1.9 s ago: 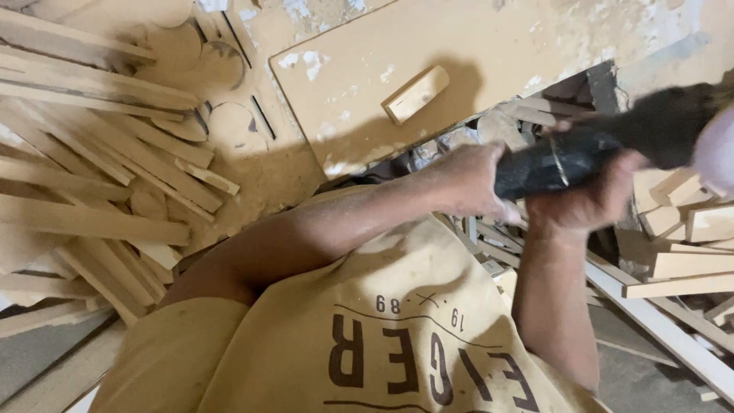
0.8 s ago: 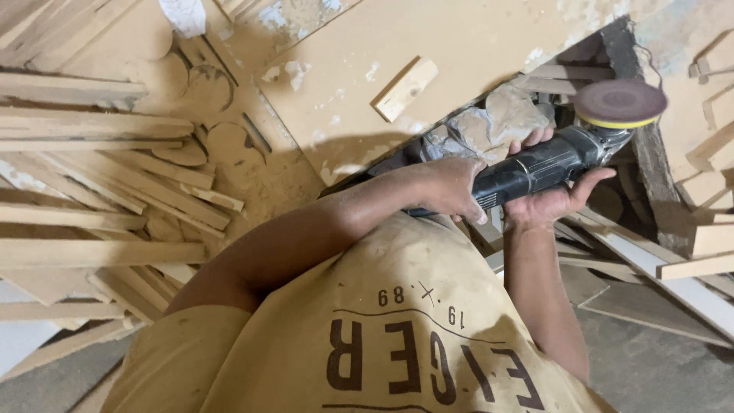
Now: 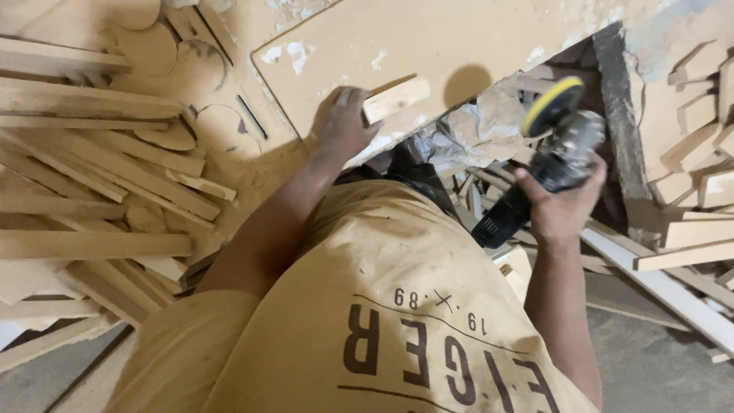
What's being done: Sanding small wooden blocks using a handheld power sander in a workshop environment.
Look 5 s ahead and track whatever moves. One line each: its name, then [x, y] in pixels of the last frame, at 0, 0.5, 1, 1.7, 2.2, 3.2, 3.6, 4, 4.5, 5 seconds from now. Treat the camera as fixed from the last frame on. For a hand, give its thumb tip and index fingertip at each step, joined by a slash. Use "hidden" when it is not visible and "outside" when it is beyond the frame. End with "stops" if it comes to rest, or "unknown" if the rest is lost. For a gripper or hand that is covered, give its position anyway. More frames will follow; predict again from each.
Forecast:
black angle grinder with yellow sanding pad: [553, 163] [415, 130] [411, 128] [416, 118] [407, 125] [435, 132] [444, 136] [427, 133] [439, 130] [439, 130]
small pale wooden block: [396, 100] [380, 110] [378, 113] [379, 111] [382, 110] [377, 103] [373, 115] stops
left hand: [384, 122]/[367, 92] [366, 134]/[357, 106] [362, 133]/[356, 110] [364, 130]/[357, 105] [361, 129]/[357, 107] [366, 129]/[348, 104] [357, 142]/[343, 113] [359, 141]/[344, 120] stops
right hand: [520, 171]/[581, 154] [405, 170]/[434, 123] [403, 164]/[433, 123] [414, 156]/[439, 116] [404, 164]/[431, 121] [420, 168]/[457, 129] [429, 172]/[466, 134] [415, 171]/[449, 131] [425, 165]/[461, 126] [423, 165]/[458, 128]

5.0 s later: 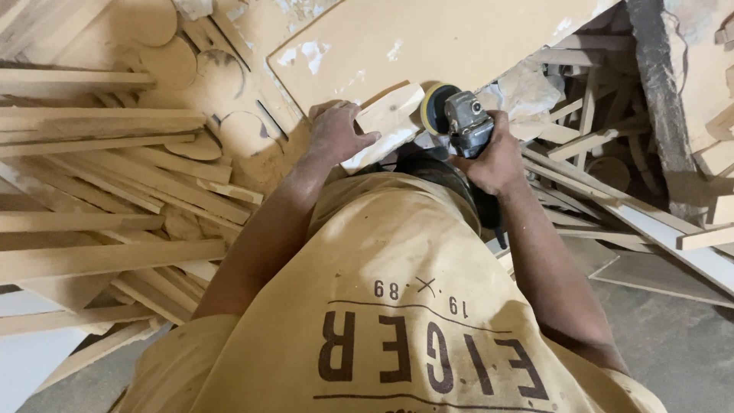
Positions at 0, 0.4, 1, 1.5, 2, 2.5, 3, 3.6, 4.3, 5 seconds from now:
black angle grinder with yellow sanding pad: [462, 120] [460, 124] [478, 127] [467, 125] [459, 120] [453, 129] [444, 129] [440, 112] [465, 118] [423, 124]
small pale wooden block: [390, 108] [390, 106] [387, 98] [393, 102] [392, 103] [395, 110] [389, 103] [384, 95] [386, 90] [392, 108]
left hand: [377, 135]/[359, 117] [378, 134]/[360, 116] [373, 121]/[359, 98] [377, 128]/[369, 89] [379, 128]/[374, 95] [376, 136]/[372, 106] [375, 132]/[362, 101] [373, 123]/[356, 95] [375, 122]/[360, 85] [373, 135]/[368, 104]
right hand: [448, 158]/[482, 117] [449, 159]/[481, 120] [461, 163]/[500, 123] [453, 163]/[491, 122] [448, 157]/[484, 116] [442, 168]/[475, 125] [436, 166]/[467, 125] [432, 151]/[463, 106] [452, 154]/[485, 115] [422, 165]/[447, 120]

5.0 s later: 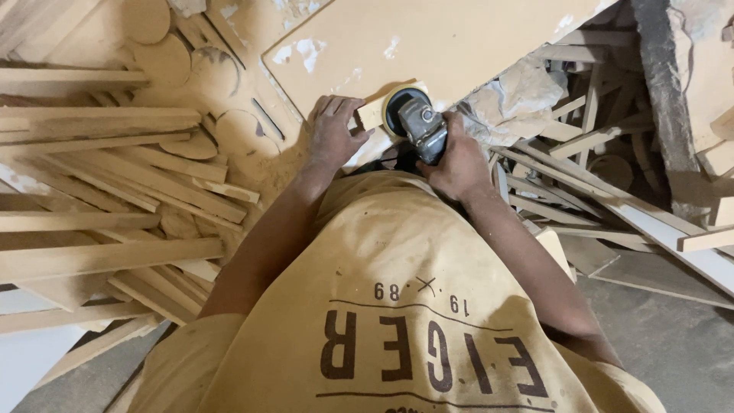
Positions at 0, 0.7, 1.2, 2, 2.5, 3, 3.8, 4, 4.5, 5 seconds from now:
black angle grinder with yellow sanding pad: [419, 123] [435, 112] [463, 120] [423, 106] [447, 108] [425, 108] [450, 115] [444, 109] [426, 116] [443, 104]
right hand: [417, 164]/[442, 118] [429, 151]/[459, 108] [453, 158]/[488, 113] [424, 148]/[449, 102] [443, 149]/[472, 102] [422, 148]/[449, 103] [438, 155]/[472, 112] [434, 150]/[467, 106] [423, 156]/[449, 107] [434, 145]/[467, 96]

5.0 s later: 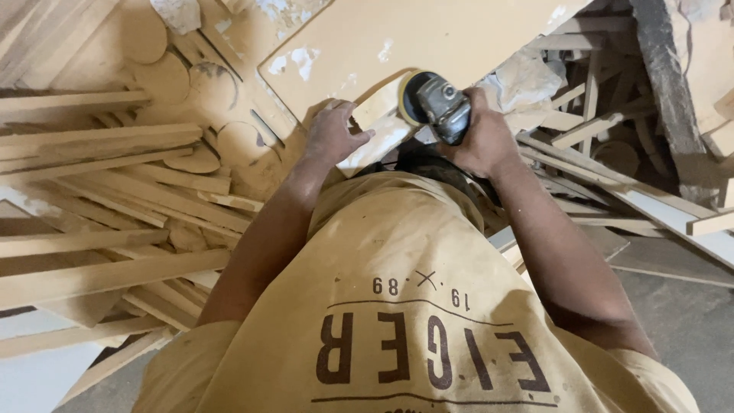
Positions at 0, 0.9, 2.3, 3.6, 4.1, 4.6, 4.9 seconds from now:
black angle grinder with yellow sanding pad: [439, 106] [468, 118] [437, 95] [419, 103] [451, 112] [423, 116] [437, 115]
right hand: [433, 147]/[462, 97] [452, 155]/[488, 114] [430, 138]/[458, 93] [415, 145]/[440, 100] [441, 150]/[476, 108] [425, 156]/[449, 111] [432, 155]/[459, 109]

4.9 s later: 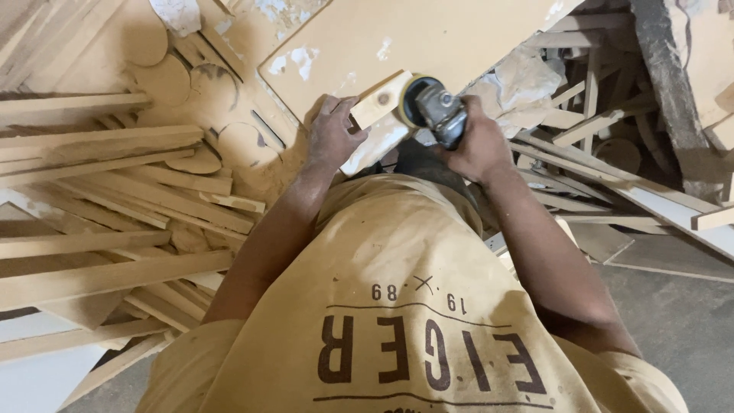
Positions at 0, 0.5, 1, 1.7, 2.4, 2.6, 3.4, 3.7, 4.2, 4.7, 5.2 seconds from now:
black angle grinder with yellow sanding pad: [437, 110] [430, 105] [447, 118] [441, 104] [466, 110] [461, 111] [423, 100] [410, 105] [427, 90] [419, 111] [440, 107]
right hand: [433, 150]/[459, 104] [426, 146]/[452, 104] [439, 157]/[469, 113] [431, 146]/[462, 96] [452, 145]/[488, 107] [447, 146]/[482, 106] [423, 142]/[446, 96] [415, 146]/[436, 101] [433, 135]/[449, 90] [419, 154]/[444, 107] [436, 147]/[462, 101]

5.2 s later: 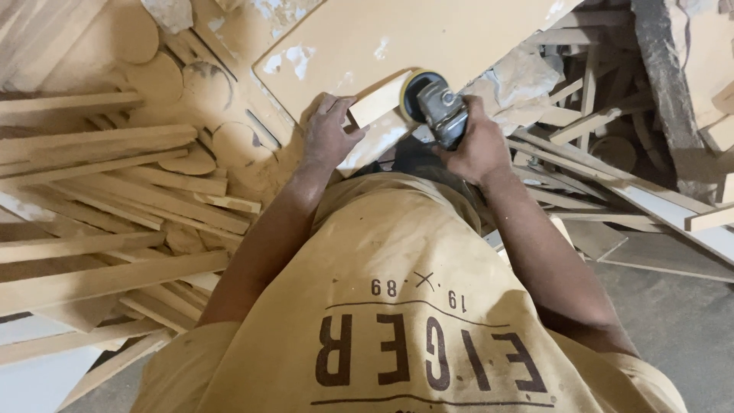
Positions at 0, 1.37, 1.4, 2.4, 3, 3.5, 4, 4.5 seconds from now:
black angle grinder with yellow sanding pad: [438, 109] [440, 104] [442, 105] [415, 112] [424, 90] [434, 92] [428, 100] [421, 115]
right hand: [433, 149]/[460, 103] [433, 143]/[464, 100] [434, 145]/[465, 100] [415, 155]/[438, 108] [421, 133]/[447, 89] [427, 133]/[459, 90] [423, 141]/[451, 98] [423, 157]/[445, 110]

